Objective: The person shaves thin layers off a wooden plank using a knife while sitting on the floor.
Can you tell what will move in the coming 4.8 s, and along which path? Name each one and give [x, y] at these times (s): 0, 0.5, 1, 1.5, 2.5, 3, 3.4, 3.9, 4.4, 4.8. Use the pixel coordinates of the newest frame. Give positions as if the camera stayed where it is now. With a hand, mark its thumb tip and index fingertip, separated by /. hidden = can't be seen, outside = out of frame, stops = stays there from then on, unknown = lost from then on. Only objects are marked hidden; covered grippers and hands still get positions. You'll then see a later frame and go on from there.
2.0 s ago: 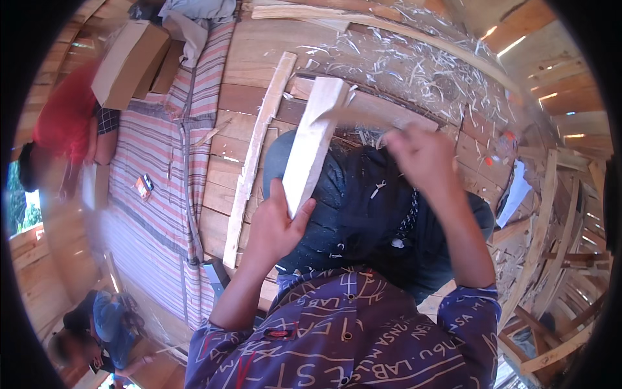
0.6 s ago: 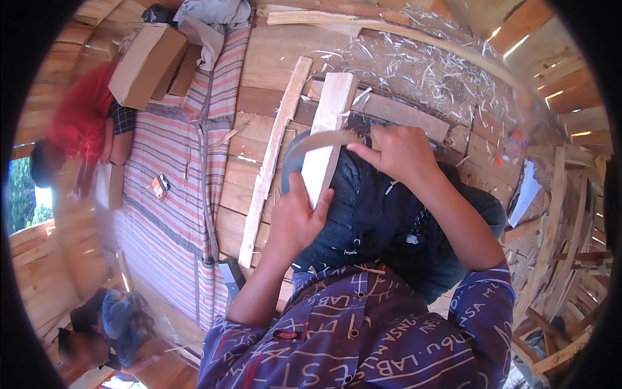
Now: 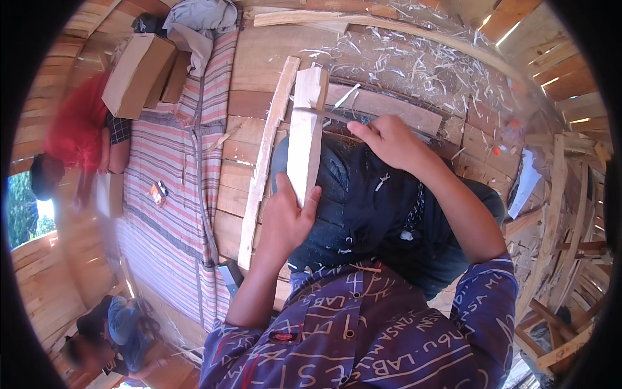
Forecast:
short pale wooden plank: [306, 134] [317, 129] [320, 129] [322, 130] [323, 128] [318, 132] [323, 133] [321, 133] [316, 139] [322, 130]
curved-blade knife: [337, 117] [339, 107] [382, 72] [345, 106] [346, 103] [338, 115] [336, 120] [333, 127] [420, 137] [476, 149]
left hand: [319, 188]/[293, 189] [324, 181]/[296, 181] [322, 188]/[298, 183] [323, 182]/[298, 178] [326, 181]/[299, 181] [326, 185]/[300, 185] [327, 185]/[300, 185] [325, 190]/[300, 187] [317, 196]/[299, 185] [342, 180]/[361, 174]
right hand: [351, 131]/[377, 146] [348, 116]/[378, 112] [377, 93]/[392, 125] [353, 113]/[383, 107] [353, 111]/[383, 111] [352, 126]/[378, 141] [392, 62]/[410, 85] [351, 132]/[378, 142] [502, 86]/[503, 107] [465, 165]/[457, 188]

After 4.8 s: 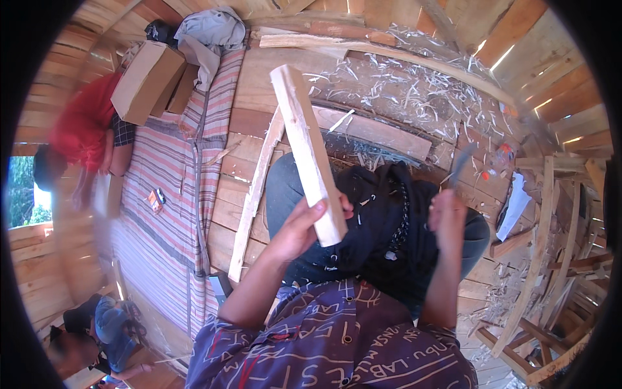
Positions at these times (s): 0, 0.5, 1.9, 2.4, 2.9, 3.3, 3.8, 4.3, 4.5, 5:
short pale wooden plank: [307, 154] [298, 171] [293, 171] [317, 197] [313, 185] [312, 187] [311, 183] [238, 178] [246, 186] [291, 211]
curved-blade knife: [457, 170] [421, 170] [305, 200] [416, 79] [352, 175] [328, 175] [335, 157] [339, 177] [370, 167] [354, 127]
left hand: [322, 200]/[343, 195] [367, 216]/[357, 179] [293, 237]/[286, 210] [318, 257]/[308, 237] [297, 240]/[282, 226] [294, 232]/[283, 212] [296, 232]/[283, 210] [282, 216]/[281, 194] [307, 213]/[302, 177] [235, 241]/[252, 222]
right hand: [446, 186]/[438, 208] [371, 213]/[396, 214] [322, 209]/[344, 210] [422, 92]/[434, 111] [350, 193]/[363, 188] [342, 198]/[347, 202] [339, 179]/[350, 186] [323, 226]/[337, 214] [333, 209]/[352, 207] [330, 170]/[353, 167]

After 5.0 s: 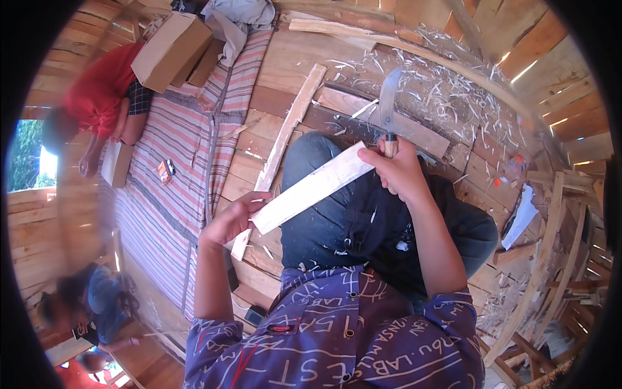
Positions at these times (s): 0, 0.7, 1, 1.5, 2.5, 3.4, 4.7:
short pale wooden plank: [313, 188] [336, 159] [335, 161] [332, 161] [338, 160] [341, 164] [402, 159]
curved-blade knife: [387, 113] [323, 189] [329, 189] [356, 180] [357, 169] [369, 170] [419, 160]
left hand: [251, 211]/[269, 196] [328, 221]/[329, 196] [326, 221]/[329, 198] [331, 223]/[331, 203] [332, 220]/[329, 202] [333, 228]/[331, 200] [384, 234]/[382, 193]
right hand: [359, 152]/[380, 152] [338, 200]/[358, 195] [341, 194]/[363, 187] [367, 191]/[396, 193] [363, 181]/[386, 190] [380, 181]/[402, 189] [426, 169]/[453, 173]

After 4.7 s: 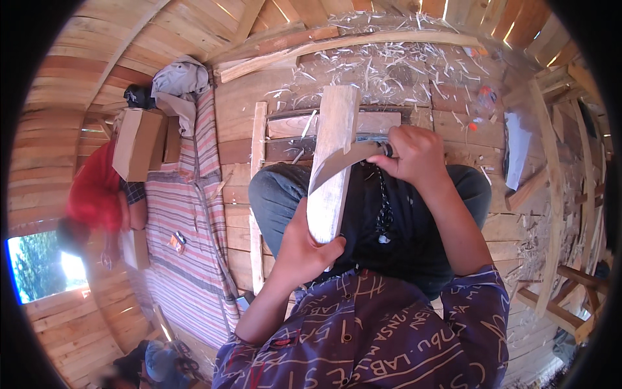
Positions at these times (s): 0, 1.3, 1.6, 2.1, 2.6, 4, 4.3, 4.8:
short pale wooden plank: [332, 163] [312, 162] [307, 205] [316, 170] [334, 175] [278, 175] [316, 123] [330, 68]
curved-blade knife: [356, 154] [427, 142] [398, 156] [354, 134] hidden [293, 185] [316, 130] [388, 100]
left hand: [341, 240]/[330, 202] [225, 171]/[277, 166] [207, 194]/[285, 224] [302, 240]/[306, 225] [339, 258]/[342, 238] [298, 234]/[302, 228] [284, 242]/[284, 232] [309, 127]/[296, 115]
right hand: [365, 158]/[398, 147] [393, 206]/[419, 190] [391, 204]/[410, 183] [365, 167]/[383, 160] [373, 119]/[386, 125] [303, 175]/[333, 165] [329, 134]/[361, 141] [398, 113]/[416, 132]

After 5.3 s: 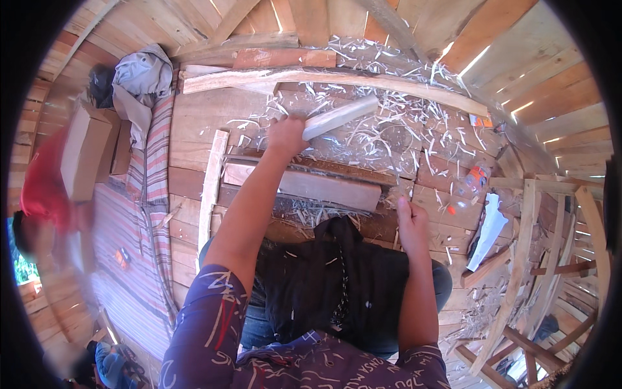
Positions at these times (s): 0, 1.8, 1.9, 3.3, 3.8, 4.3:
short pale wooden plank: [335, 119] [211, 276] [215, 274] [225, 287] [231, 278] [238, 289]
curved-blade knife: [399, 189] [243, 267] [241, 271] [232, 286] [326, 216] hidden
left hand: [305, 144]/[301, 122] [232, 300]/[214, 283] [234, 299]/[216, 279] [239, 319]/[236, 299] [248, 315]/[247, 307] [244, 315]/[239, 302]
right hand: [399, 197]/[399, 217] [257, 279]/[290, 272] [253, 282]/[285, 274] [243, 298]/[271, 290] [325, 236]/[341, 238] [382, 155]/[390, 181]

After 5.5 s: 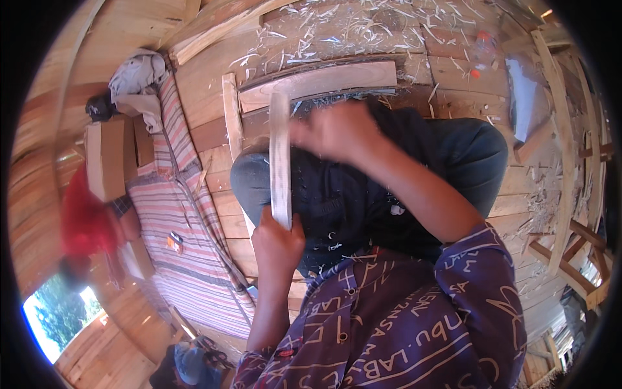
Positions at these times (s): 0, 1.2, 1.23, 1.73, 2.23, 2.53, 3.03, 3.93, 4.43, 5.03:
short pale wooden plank: [281, 160] [327, 151] [327, 151] [305, 150] [313, 156] [297, 164] [313, 152] [308, 165] [300, 161] [324, 165]
curved-blade knife: hidden [367, 116] [374, 111] [314, 121] [307, 127] [303, 130] [326, 95] [366, 37] [303, 179] hidden
left hand: [295, 222]/[281, 213] [336, 222]/[319, 194] [333, 221]/[315, 196] [313, 215]/[298, 193] [316, 225]/[299, 206] [314, 224]/[297, 206] [320, 222]/[303, 206] [317, 226]/[296, 211] [318, 222]/[295, 195] [325, 229]/[303, 214]
right hand: [304, 116]/[335, 119] [379, 137]/[417, 137] [386, 121]/[423, 125] [329, 126]/[365, 119] [392, 101]/[406, 107] [317, 148]/[353, 135] [406, 104]/[428, 115] [373, 48]/[407, 64] [313, 190]/[356, 182] [350, 62]/[384, 78]

